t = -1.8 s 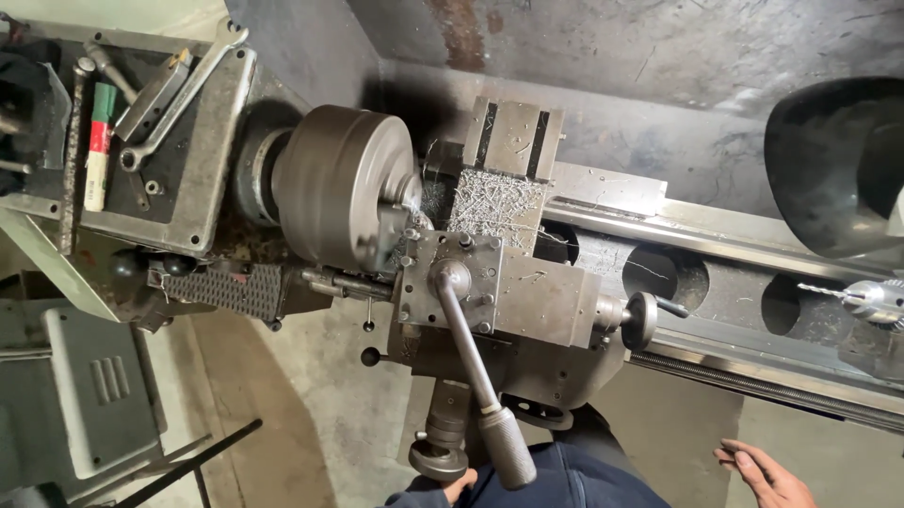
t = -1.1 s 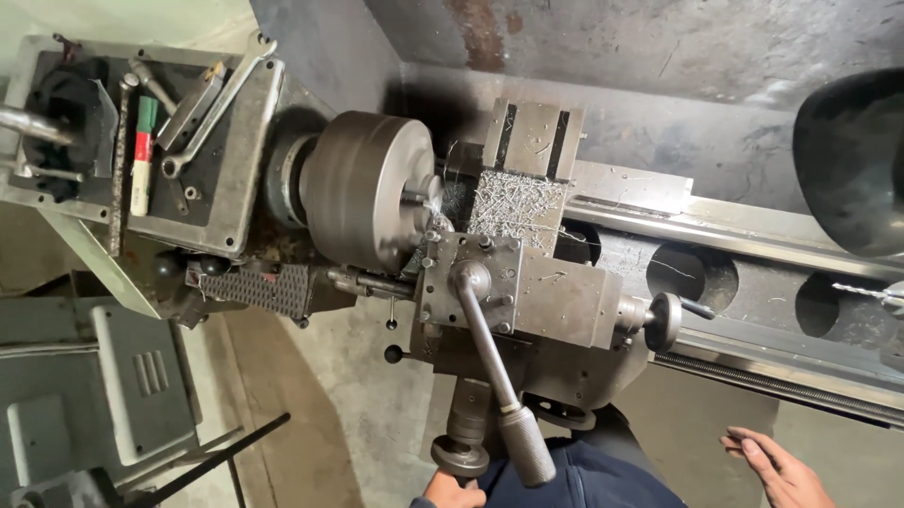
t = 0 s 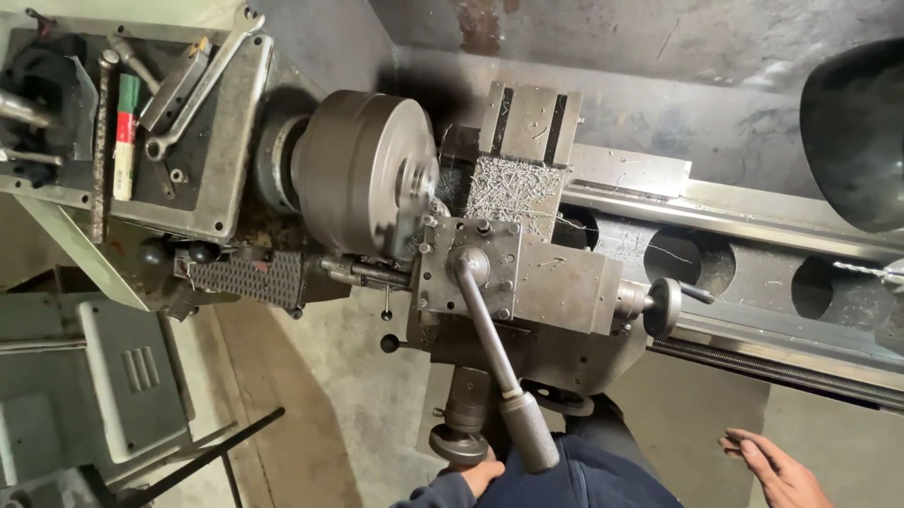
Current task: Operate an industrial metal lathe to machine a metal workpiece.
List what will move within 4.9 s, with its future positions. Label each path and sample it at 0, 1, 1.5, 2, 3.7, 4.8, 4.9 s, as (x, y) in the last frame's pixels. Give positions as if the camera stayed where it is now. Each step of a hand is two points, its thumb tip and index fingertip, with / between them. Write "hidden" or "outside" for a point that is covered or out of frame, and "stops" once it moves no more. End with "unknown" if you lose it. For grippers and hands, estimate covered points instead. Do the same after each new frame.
steel cross-slide handwheel: (459, 444) (484, 450) (466, 426) stops
thin spindle lever with ball knob: (387, 313) (387, 313) (387, 313) (385, 296) (355, 336) stops
left hand: (501, 465)/(498, 464) (513, 479)/(511, 471) (437, 457)/(459, 445) (428, 300)/(400, 277) (403, 412)/(411, 392) (417, 160)/(398, 95) (416, 161)/(398, 96)
right hand: (748, 445)/(733, 434) (742, 450)/(730, 438) (827, 503)/(807, 486) (778, 497)/(773, 489) unknown

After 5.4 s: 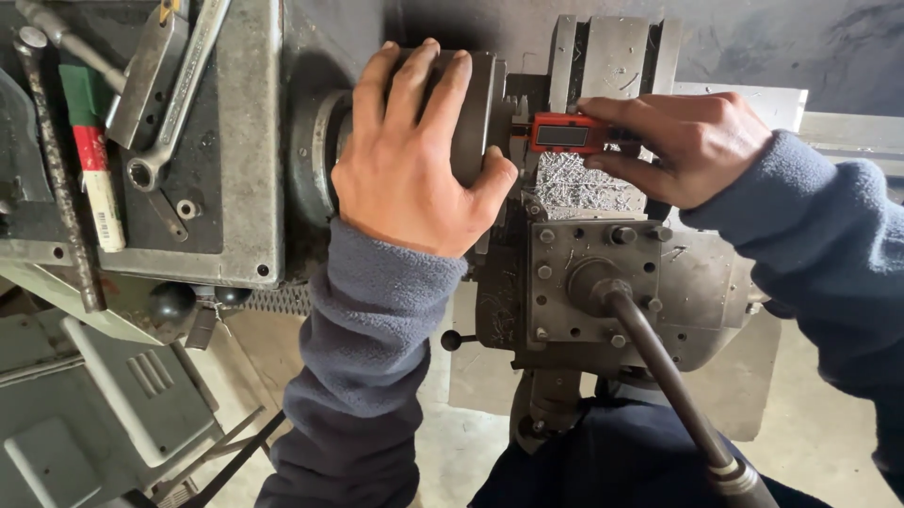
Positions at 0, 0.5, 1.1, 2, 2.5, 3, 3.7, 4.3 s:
orange digital caliper: (569, 134) (570, 132) (569, 133) (879, 270) outside (846, 496) (649, 470) (633, 453)
compound slide handwheel with black handle: (816, 284) (816, 284) (816, 284) (816, 284) (816, 284) (816, 284) (803, 260) (778, 249)
left hand: (490, 155)/(461, 51) (492, 155)/(458, 53) (491, 157)/(457, 57) (511, 235)/(476, 170) outside outside/(815, 478) (641, 467)/(634, 464) (629, 462)/(618, 461)
right hand: (598, 166)/(584, 103) (600, 165)/(603, 110) (598, 166)/(602, 111) outside outside outside (803, 303)/(774, 218) (783, 292)/(761, 219)

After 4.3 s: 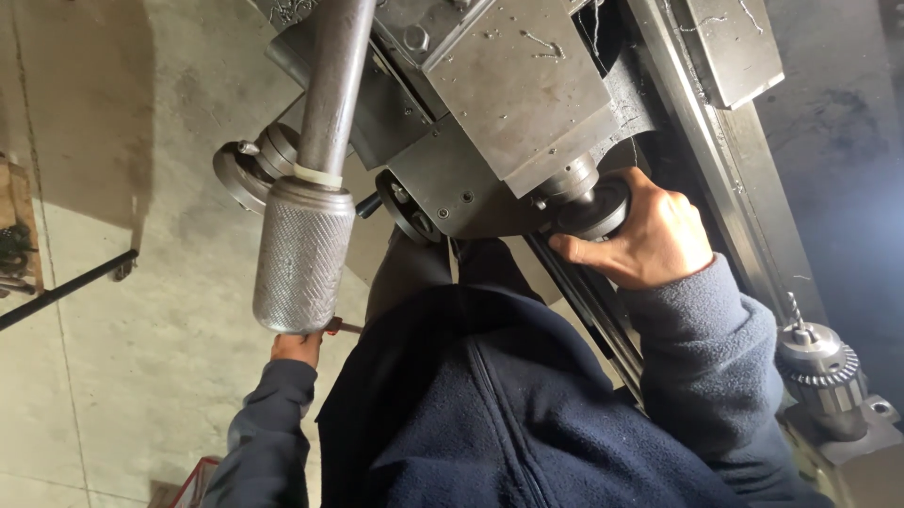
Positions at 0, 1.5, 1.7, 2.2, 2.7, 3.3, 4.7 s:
orange digital caliper: (333, 326) (329, 329) (329, 329) (330, 327) (331, 328) (326, 326) (473, 432)
compound slide handwheel with black handle: (595, 210) (603, 204) (602, 204) (604, 203) (606, 207) (607, 215) (571, 311)
left hand: (321, 326)/(316, 321) (321, 318)/(325, 320) (321, 319)/(325, 321) (321, 318)/(325, 321) (322, 318)/(326, 321) (318, 317)/(321, 320) (4, 268)/(28, 198)
right hand: (555, 243)/(614, 181) (579, 238)/(609, 177) (579, 237)/(615, 171) (582, 237)/(617, 166) (587, 241)/(609, 170) (589, 247)/(594, 194) (421, 460)/(451, 401)

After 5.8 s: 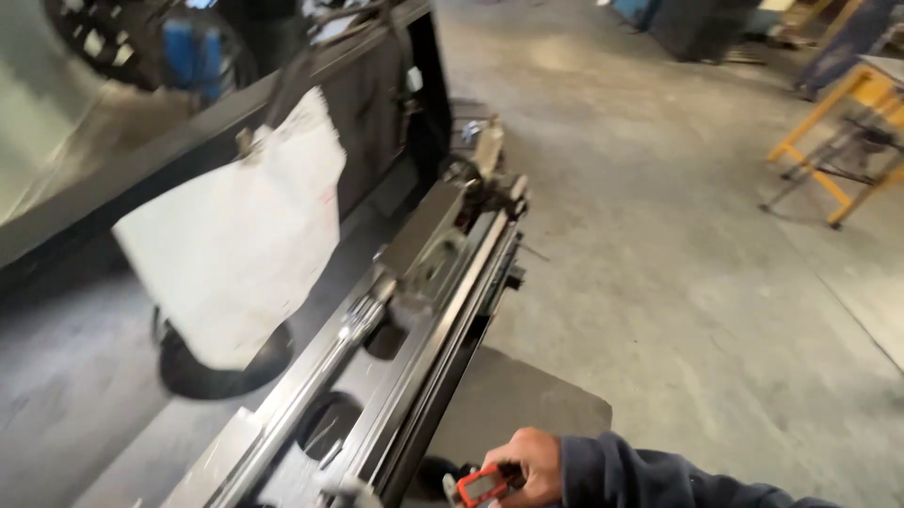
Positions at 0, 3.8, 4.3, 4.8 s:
orange digital caliper: (483, 485) (496, 365) stops
right hand: (496, 503)/(493, 484) (510, 377)/(490, 364) (515, 374)/(494, 358) (511, 372)/(492, 355)

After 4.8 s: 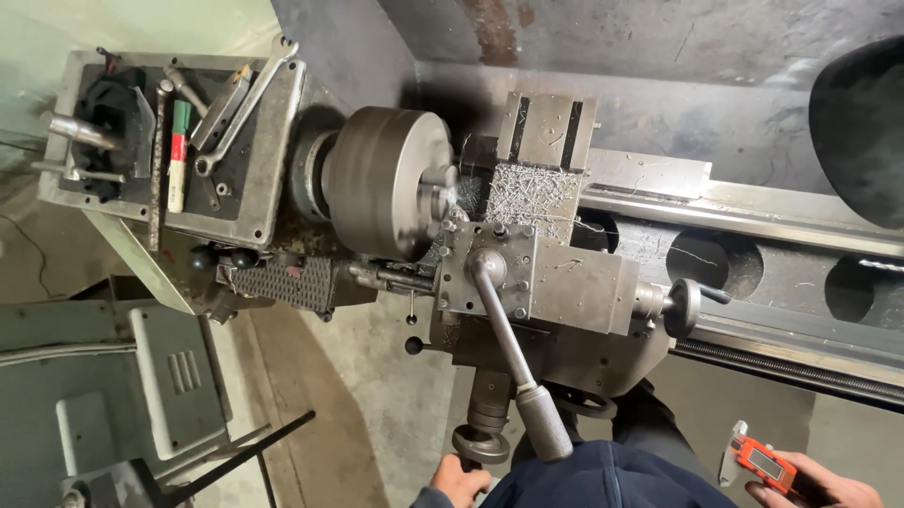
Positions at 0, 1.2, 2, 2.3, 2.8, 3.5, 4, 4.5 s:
orange digital caliper: (766, 464) (780, 459) (796, 455) (801, 454) (803, 456) (808, 462) (797, 455) (791, 448)
left hand: (480, 479)/(471, 481) outside/(489, 504) (482, 485)/(474, 486) (504, 489)/(495, 482) (516, 481)/(506, 479) (479, 476)/(477, 461) (464, 458)/(467, 460) (472, 480)/(466, 481)
right hand: (754, 481)/(765, 451) (766, 480)/(779, 448) (787, 475)/(791, 443) (791, 476)/(796, 443) (796, 479)/(798, 449) (799, 483)/(801, 454) (787, 475)/(791, 449) (782, 472)/(781, 441)

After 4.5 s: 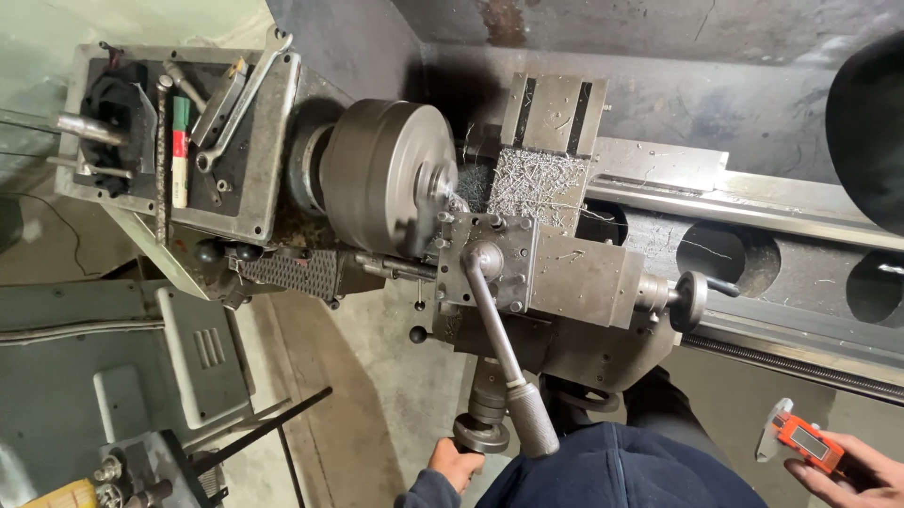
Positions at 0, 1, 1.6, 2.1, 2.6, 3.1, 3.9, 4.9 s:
orange digital caliper: (809, 443) (812, 436) (812, 436) (815, 441) (817, 440) (818, 444) (794, 433) (660, 436)
steel cross-slide handwheel: (480, 433) (481, 427) (486, 430) (483, 430) (484, 433) (481, 429) (479, 432) (479, 406)
left hand: (479, 464)/(473, 464) (497, 445)/(478, 404) (490, 455)/(452, 402) (503, 446)/(466, 404) (485, 457)/(453, 397) (486, 413)/(498, 407) (516, 442)/(456, 410) (639, 425)/(656, 422)
right hand: (798, 467)/(799, 436) (797, 459)/(804, 433) (800, 461)/(805, 430) (799, 462)/(806, 435) (804, 463)/(810, 436) (805, 466)/(813, 439) (779, 453)/(789, 423) (692, 431)/(666, 365)

